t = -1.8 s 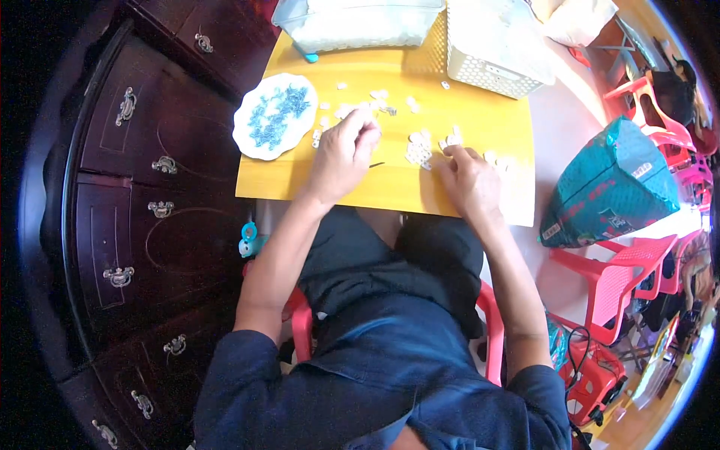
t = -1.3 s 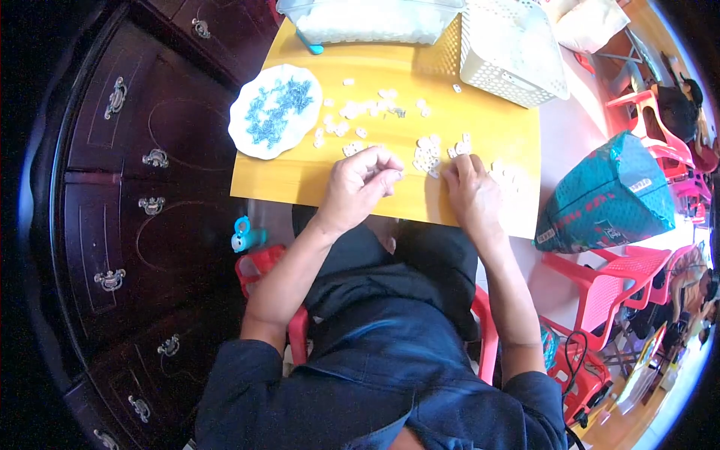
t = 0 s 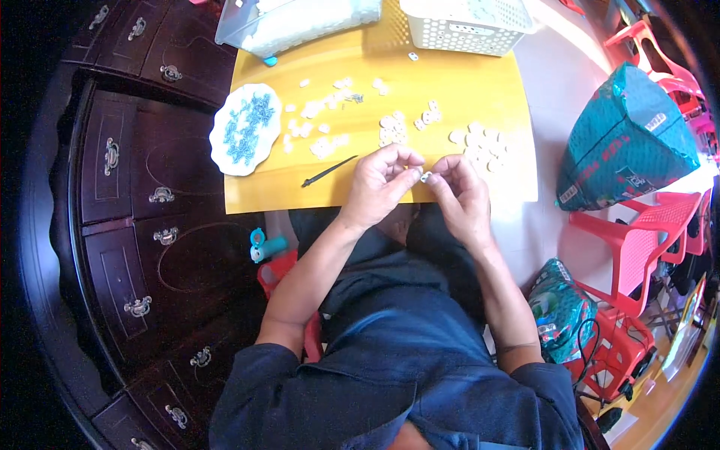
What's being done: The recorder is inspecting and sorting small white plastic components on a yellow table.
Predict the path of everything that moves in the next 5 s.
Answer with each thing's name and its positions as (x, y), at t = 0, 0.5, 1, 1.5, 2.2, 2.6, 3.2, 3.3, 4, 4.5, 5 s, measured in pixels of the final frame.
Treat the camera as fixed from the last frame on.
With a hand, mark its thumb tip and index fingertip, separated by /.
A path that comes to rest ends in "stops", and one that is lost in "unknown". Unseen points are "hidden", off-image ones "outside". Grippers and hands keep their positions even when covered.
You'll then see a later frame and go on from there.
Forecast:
round white plastic cap: hidden hidden hidden hidden hidden hidden hidden hidden (421, 162) (428, 171) (430, 175)
left hand: (417, 173)/(419, 164) (416, 172)/(416, 162) (415, 171)/(417, 161) (415, 173)/(420, 165) (412, 123)/(413, 109) (427, 117)/(424, 109) (424, 117)/(423, 110) (418, 124)/(418, 117) (418, 166)/(422, 154) (423, 174)/(429, 165) (425, 180)/(433, 167)

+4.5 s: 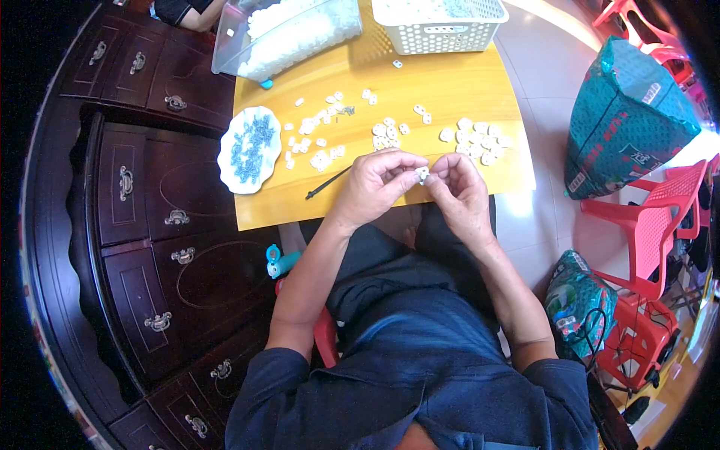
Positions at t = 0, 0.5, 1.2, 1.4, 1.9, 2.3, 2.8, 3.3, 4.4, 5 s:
left hand: (418, 176)/(423, 166) (419, 181)/(426, 167) (432, 190)/(434, 167) (432, 188)/(434, 167) (433, 185)/(436, 168) (434, 185)/(438, 167) (431, 177)/(432, 164) (402, 144)/(403, 135) (330, 144)/(329, 140) (354, 174)/(353, 171)
right hand: (429, 178)/(434, 171) (427, 180)/(434, 170) (444, 168)/(444, 167) (442, 169)/(444, 168) (441, 171)/(444, 170) (441, 173)/(445, 172) (444, 168)/(448, 165) (460, 167)/(460, 161) (421, 132)/(420, 125) (416, 142)/(420, 137)

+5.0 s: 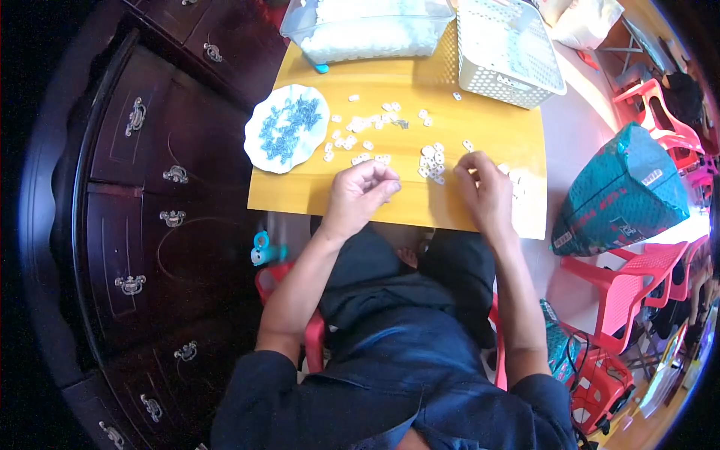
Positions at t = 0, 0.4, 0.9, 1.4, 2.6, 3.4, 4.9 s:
left hand: (397, 184)/(396, 181) (441, 210)/(441, 206) (445, 201)/(445, 200) (452, 200)/(452, 199) (449, 199)/(448, 200) (449, 200)/(449, 202) (435, 158)/(434, 151)
right hand: (458, 172)/(464, 169) (459, 207)/(460, 199) (472, 201)/(464, 203) (465, 205)/(459, 205) (459, 207)/(459, 204) (457, 208)/(457, 205) (472, 201)/(470, 196)

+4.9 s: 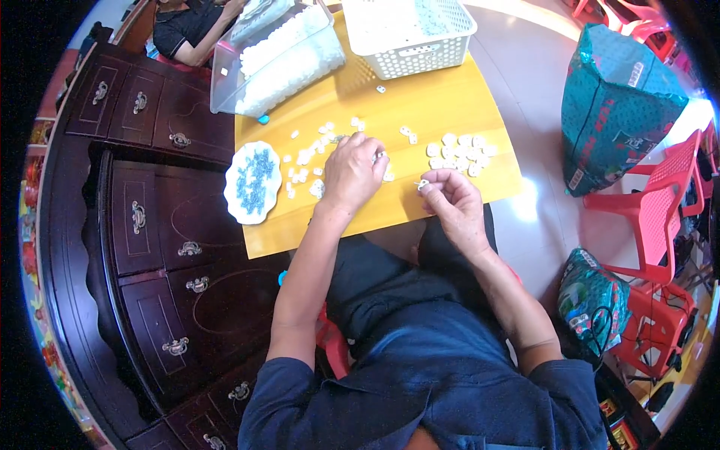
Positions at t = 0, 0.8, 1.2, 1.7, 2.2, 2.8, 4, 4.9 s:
round white plastic cap: hidden (398, 176) (405, 184) (408, 185) (408, 184) (415, 190) (422, 191) (424, 192)
left hand: (382, 157)/(379, 152) (393, 169)/(396, 165) (400, 177)/(404, 175) (404, 180)/(407, 175) (406, 177)/(408, 174) (415, 183)/(417, 179) (426, 199)/(423, 180) (429, 197)/(426, 181)

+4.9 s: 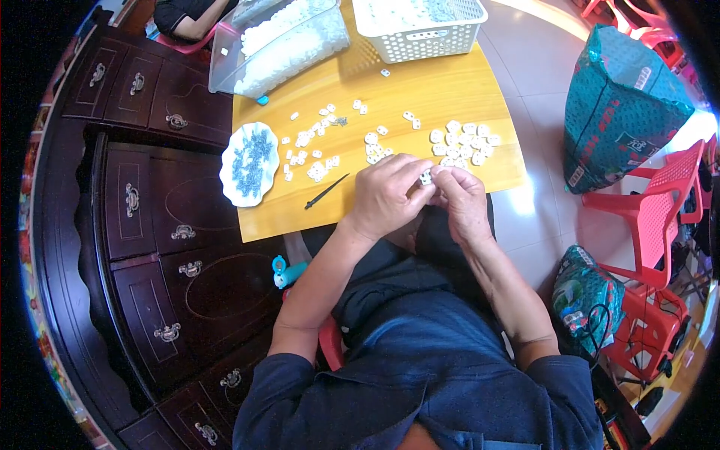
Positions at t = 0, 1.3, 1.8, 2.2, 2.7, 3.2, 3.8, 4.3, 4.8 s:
left hand: (431, 183)/(429, 166) (419, 176)/(415, 168) (378, 140)/(377, 131) (336, 129)/(336, 125) (336, 128)/(333, 129) (330, 165)/(328, 159) (344, 177)/(341, 176) (354, 190)/(351, 189) (389, 191)/(387, 189)
right hand: (437, 168)/(428, 177) (476, 146)/(464, 142) (470, 151)/(459, 149) (457, 158)/(446, 157) (448, 159)/(440, 157) (419, 117)/(426, 111) (419, 120)/(432, 118) (409, 127)/(422, 123) (418, 184)/(415, 181)

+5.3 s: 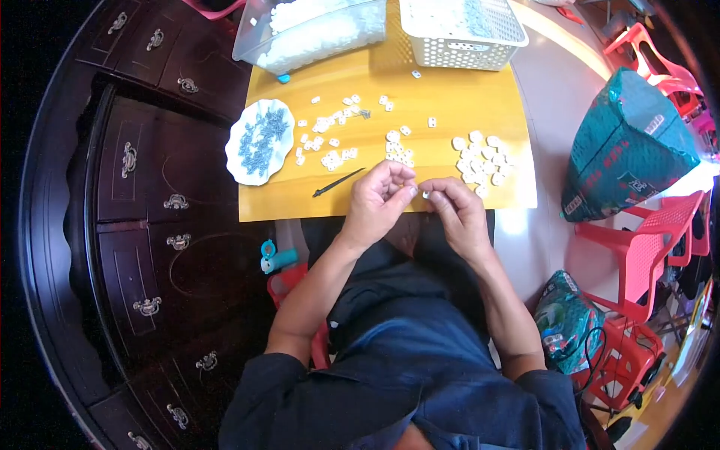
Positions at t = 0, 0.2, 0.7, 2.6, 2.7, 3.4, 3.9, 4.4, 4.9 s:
round white plastic cap: hidden hidden hidden hidden hidden hidden (449, 353) (444, 347) (390, 201)
left hand: (413, 189)/(411, 179) (414, 187)/(411, 177) (415, 188)/(414, 175) (325, 127)/(323, 125) (332, 128)/(330, 131) (376, 156)/(383, 157) (448, 352)/(450, 350) (443, 353)/(446, 350) (387, 208)/(397, 193)
right hand: (433, 195)/(427, 189) (432, 196)/(427, 187) (427, 198)/(435, 190) (437, 193)/(444, 190) (437, 192)/(444, 189) (436, 191)/(444, 188) (439, 188)/(446, 186) (438, 190)/(445, 187) (428, 200)/(433, 196)

